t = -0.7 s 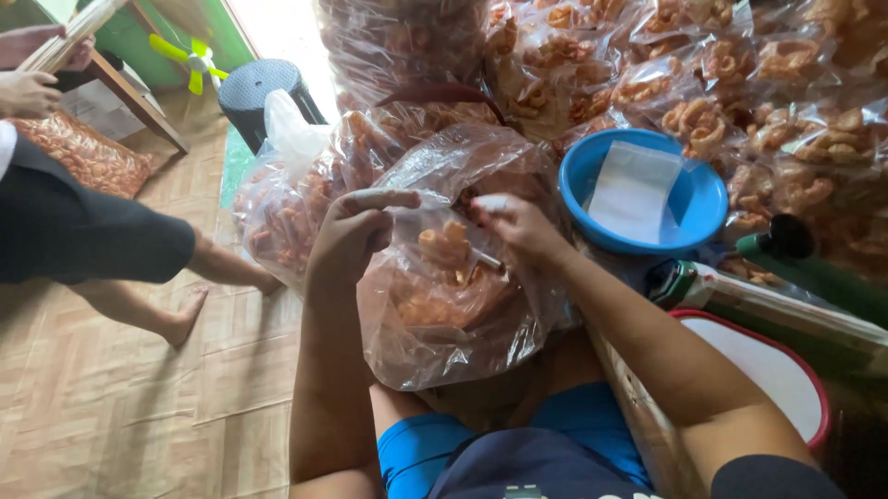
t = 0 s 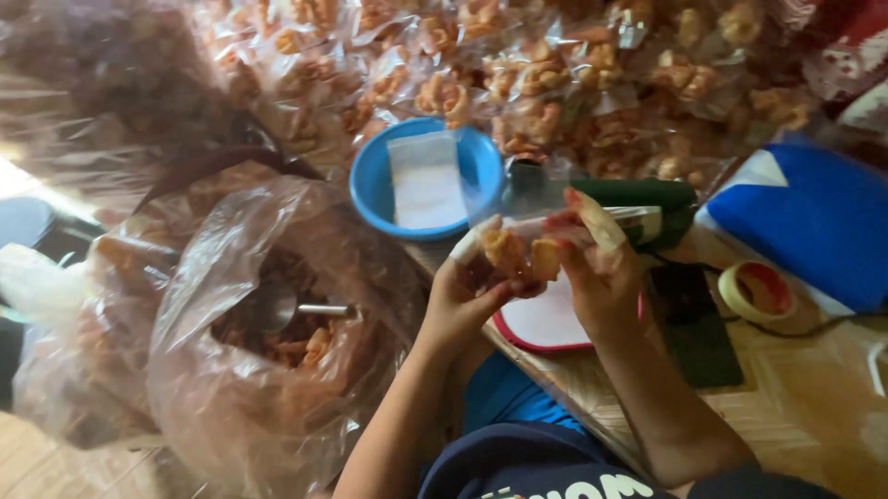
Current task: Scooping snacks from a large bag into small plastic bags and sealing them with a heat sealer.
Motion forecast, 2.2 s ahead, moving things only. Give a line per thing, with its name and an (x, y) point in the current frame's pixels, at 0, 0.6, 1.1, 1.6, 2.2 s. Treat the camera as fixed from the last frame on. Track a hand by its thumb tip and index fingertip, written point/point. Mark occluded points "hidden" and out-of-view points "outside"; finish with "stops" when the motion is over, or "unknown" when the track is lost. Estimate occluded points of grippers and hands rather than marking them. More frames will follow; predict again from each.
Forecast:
small clear plastic bag of snacks: (522, 256) (578, 266) (591, 253) (598, 256) (504, 260)
left hand: (523, 290)/(496, 219) (588, 280)/(543, 202) (576, 239)/(569, 192) (605, 240)/(600, 206) (437, 229)/(416, 203)
right hand: (552, 244)/(567, 195) (609, 273)/(599, 252) (590, 251)/(607, 226) (589, 246)/(608, 216) (491, 188)/(475, 182)

